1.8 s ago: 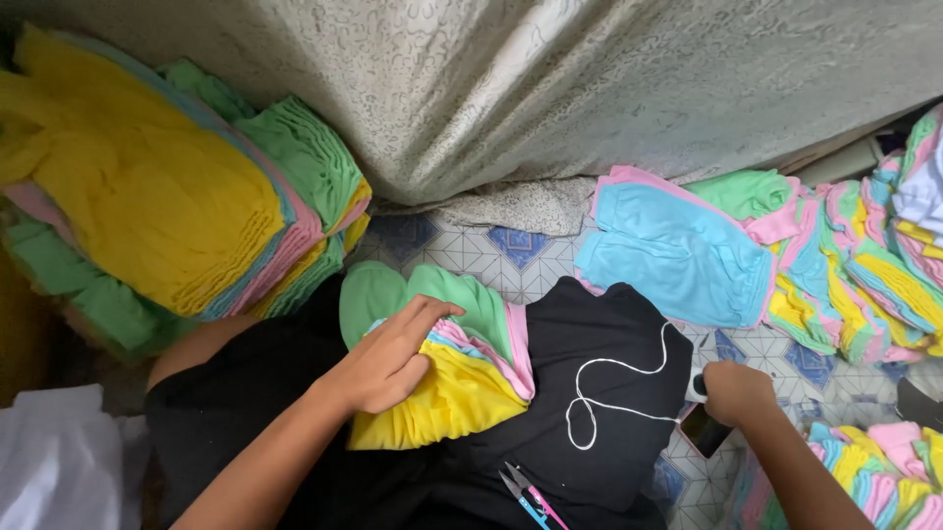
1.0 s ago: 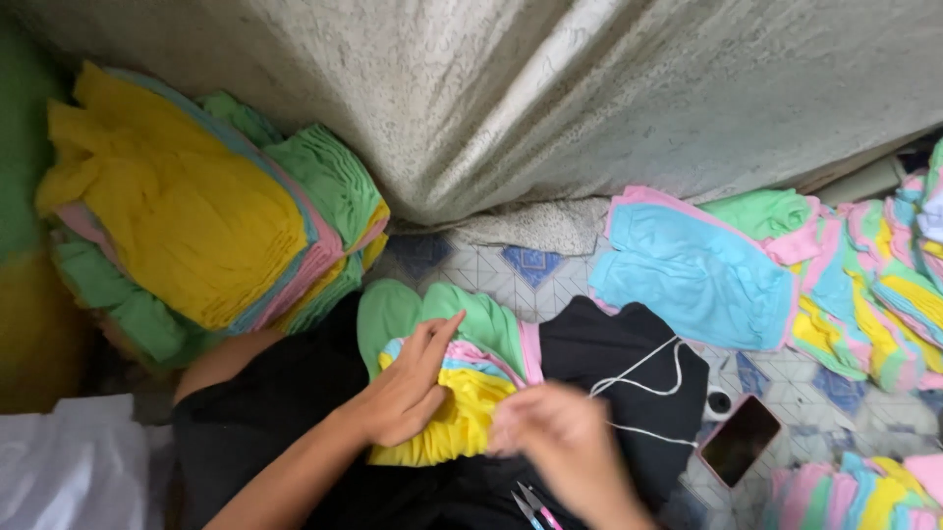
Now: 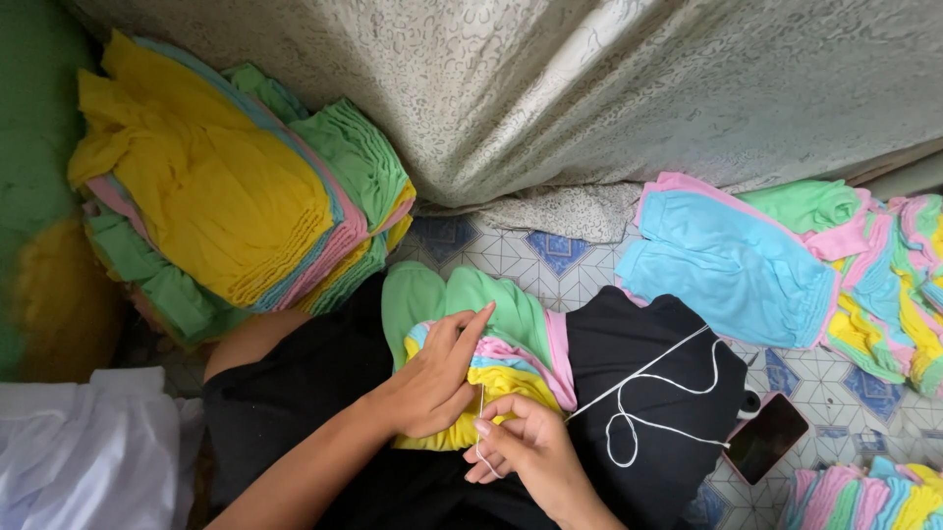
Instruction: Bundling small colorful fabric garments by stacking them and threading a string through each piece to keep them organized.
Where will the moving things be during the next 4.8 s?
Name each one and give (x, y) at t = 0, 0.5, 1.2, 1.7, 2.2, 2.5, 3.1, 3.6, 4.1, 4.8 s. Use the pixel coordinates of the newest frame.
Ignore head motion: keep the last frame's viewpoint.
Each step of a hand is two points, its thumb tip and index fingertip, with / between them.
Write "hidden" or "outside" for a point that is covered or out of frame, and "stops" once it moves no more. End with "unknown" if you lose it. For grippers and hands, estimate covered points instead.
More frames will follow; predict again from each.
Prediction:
left hand: (465, 385)/(487, 311) (475, 392)/(495, 322) (485, 399)/(504, 331) (474, 397)/(503, 327) (467, 398)/(507, 342) (475, 389)/(503, 347) (461, 400)/(488, 353) (460, 382)/(482, 349) (444, 367)/(472, 329) (467, 369)/(480, 322)
right hand: (486, 435)/(481, 422) (494, 406)/(488, 405) (501, 415)/(498, 419) (504, 421)/(496, 410) (501, 401)/(503, 352) (497, 389)/(496, 370) (495, 388)/(494, 374) (498, 346)/(494, 340) (635, 260)/(629, 260) (493, 346)/(494, 342)

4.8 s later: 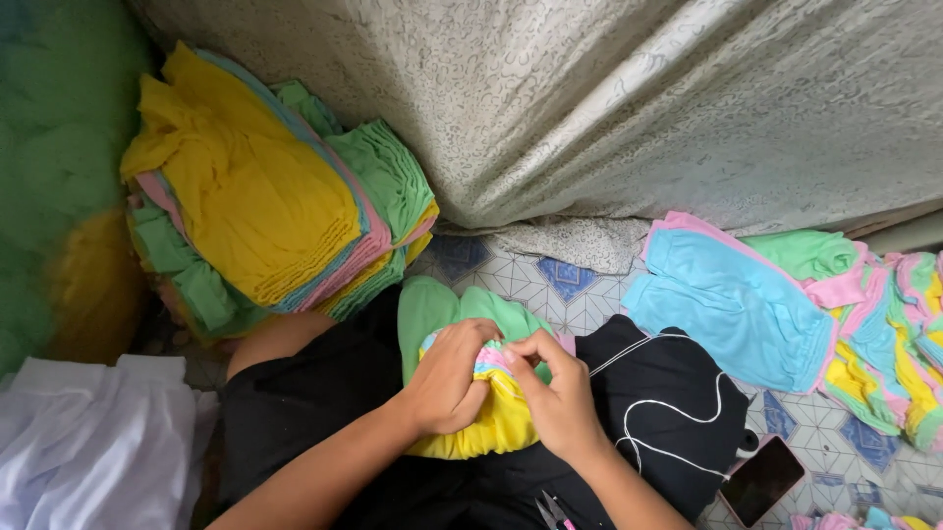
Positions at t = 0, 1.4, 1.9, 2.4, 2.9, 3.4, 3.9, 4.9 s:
needle with white string: (634, 405) hidden (636, 349) (606, 344) (603, 343) (605, 345) (615, 342) (578, 327)
left hand: (482, 383)/(498, 339) (475, 382)/(504, 353) (475, 388)/(493, 351) (475, 385)/(489, 350) (488, 414)/(504, 370) (480, 375)/(490, 339) (488, 380)/(495, 346) (476, 379)/(489, 353)

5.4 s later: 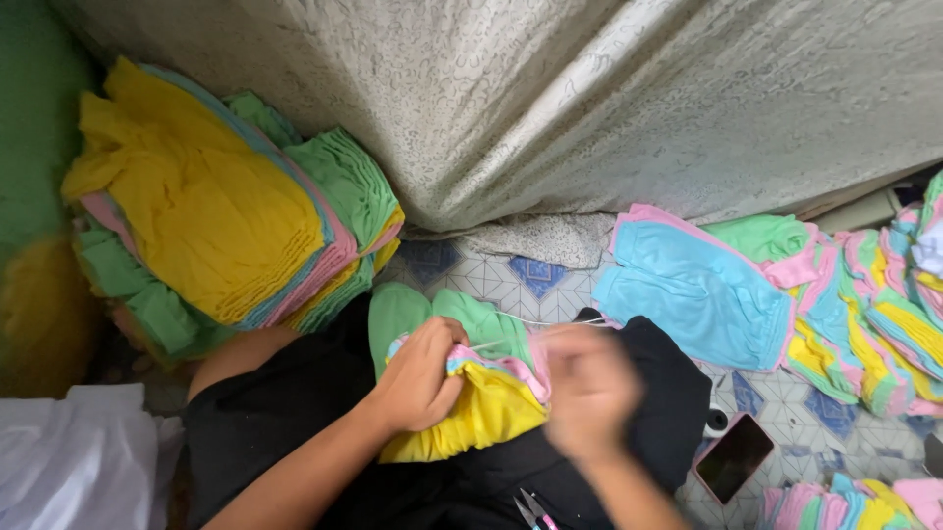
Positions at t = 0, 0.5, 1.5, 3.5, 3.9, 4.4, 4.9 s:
needle with white string: (545, 325) (578, 364) (613, 405) (591, 394) (597, 394) (588, 381) (590, 388)
pink and blue thread snips: (535, 512) (535, 512) (535, 512) (535, 512) (531, 517) (573, 455) (463, 400)
left hand: (457, 376)/(466, 345) (467, 382)/(476, 352) (458, 381)/(466, 350) (445, 408)/(432, 389) (444, 390)/(437, 389) (457, 358)/(458, 359) (460, 371)/(455, 374)

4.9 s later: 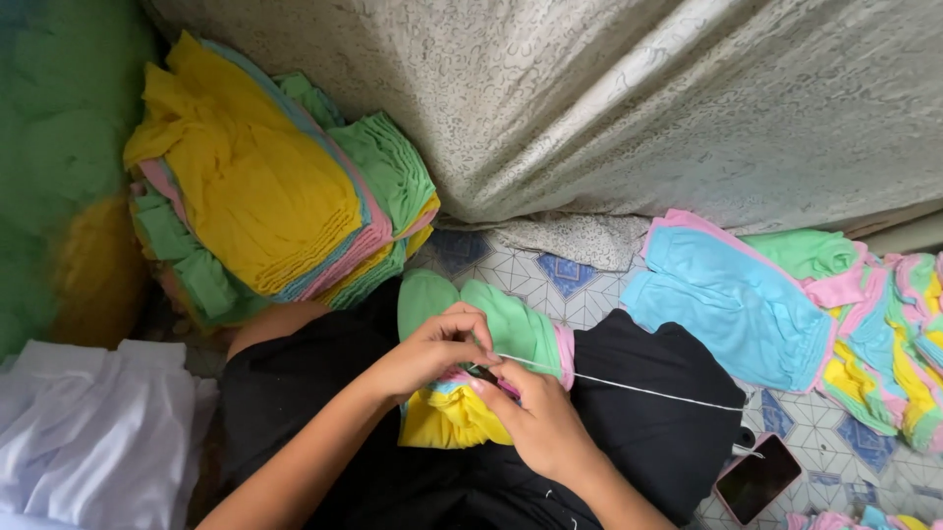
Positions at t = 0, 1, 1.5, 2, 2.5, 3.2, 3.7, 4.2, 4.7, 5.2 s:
threaded bundle of pastel shorts: (479, 364) (479, 364) (479, 364) (479, 364) (479, 364) (479, 364) (479, 364) (479, 364) (457, 368) (632, 226)
needle with white string: (619, 386) (618, 389) (617, 371) (635, 380) (672, 412) (646, 410) (649, 412) (623, 401) stops
pink and blue thread snips: (498, 384) (496, 383) (538, 400) (601, 407) (635, 428) (670, 446) (751, 473) (798, 416) outside outside
left hand: (489, 359)/(484, 361) (493, 361)/(486, 367) (491, 337)/(485, 339) (527, 345)/(527, 356) (559, 380)/(563, 396) (579, 404)/(562, 418) (585, 402)/(573, 416) (488, 369)/(482, 344) (258, 326)/(252, 313) (246, 301)/(232, 303)
right hand: (484, 390)/(482, 378) (485, 387)/(480, 395) (496, 393)/(492, 378) (543, 385)/(537, 373) (582, 405)/(579, 388) (574, 449)/(627, 467) (640, 463)/(670, 482) (716, 413)/(722, 399) (427, 369)/(467, 317) (706, 207)/(766, 159)

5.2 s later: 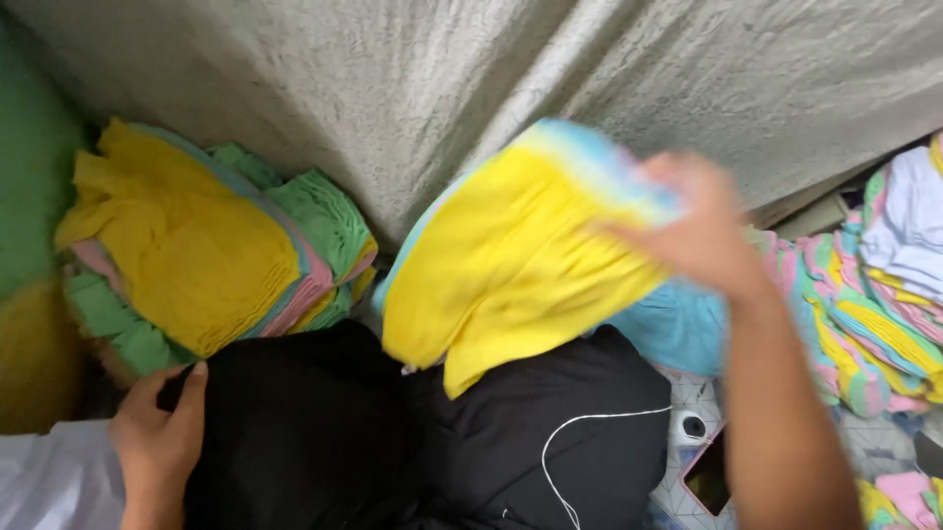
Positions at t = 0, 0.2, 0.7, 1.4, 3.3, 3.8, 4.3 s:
threaded bundle of pastel shorts: (523, 258) (698, 184) (787, 275) (814, 338) (677, 320) stops
stack of yellow, blue, pink and green shorts: (194, 240) (194, 240) (194, 240) (194, 240) (194, 240) (178, 238) (169, 181)
pink and blue thread snips: (879, 177) (932, 112) hidden hidden hidden hidden hidden
left hand: (197, 374)/(183, 378) (203, 373)/(188, 377) (198, 380)/(178, 382) (200, 384)/(181, 388) (258, 264)/(291, 227) (252, 277)/(298, 251) (228, 152)/(238, 116)
right hand: (602, 229)/(644, 182) (810, 163)/(812, 130) (888, 230)/(882, 217) (922, 264)/outside unknown

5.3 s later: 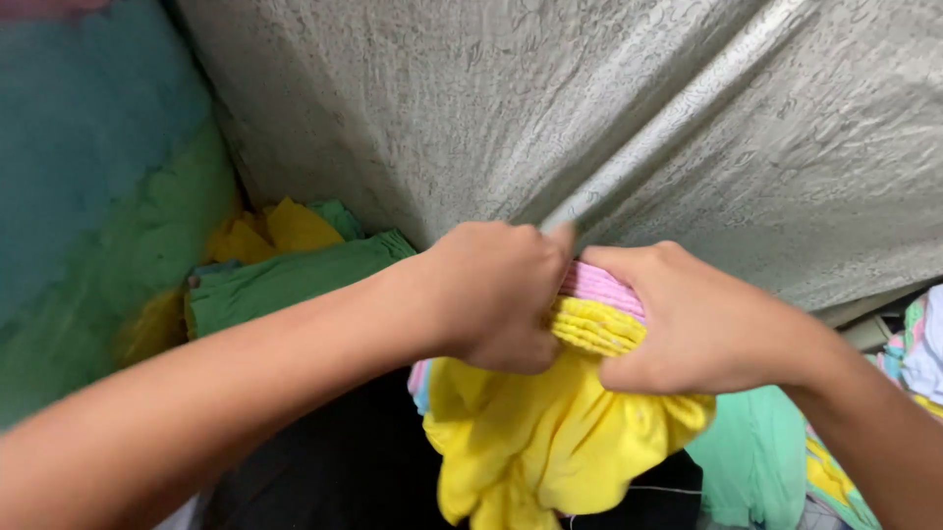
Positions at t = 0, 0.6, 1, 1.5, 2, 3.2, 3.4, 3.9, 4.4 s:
stack of yellow, blue, pink and green shorts: (567, 390) (500, 407) (448, 499) (446, 486) (444, 483) (449, 474) (459, 481) (457, 475) (462, 474)
left hand: (540, 334)/(532, 264) (426, 444)/(456, 410) outside (404, 473)/(419, 456) (396, 478)/(411, 466) (489, 513)/(516, 494) (468, 521)/(503, 481) (477, 502)/(504, 468) (476, 517)/(505, 483)
right hand: (623, 369)/(598, 326) outside/(516, 455) outside (507, 498)/(490, 481) (500, 494)/(500, 477) outside/(519, 473) (534, 510)/(533, 477) (519, 495)/(520, 483) (493, 524)/(503, 504)

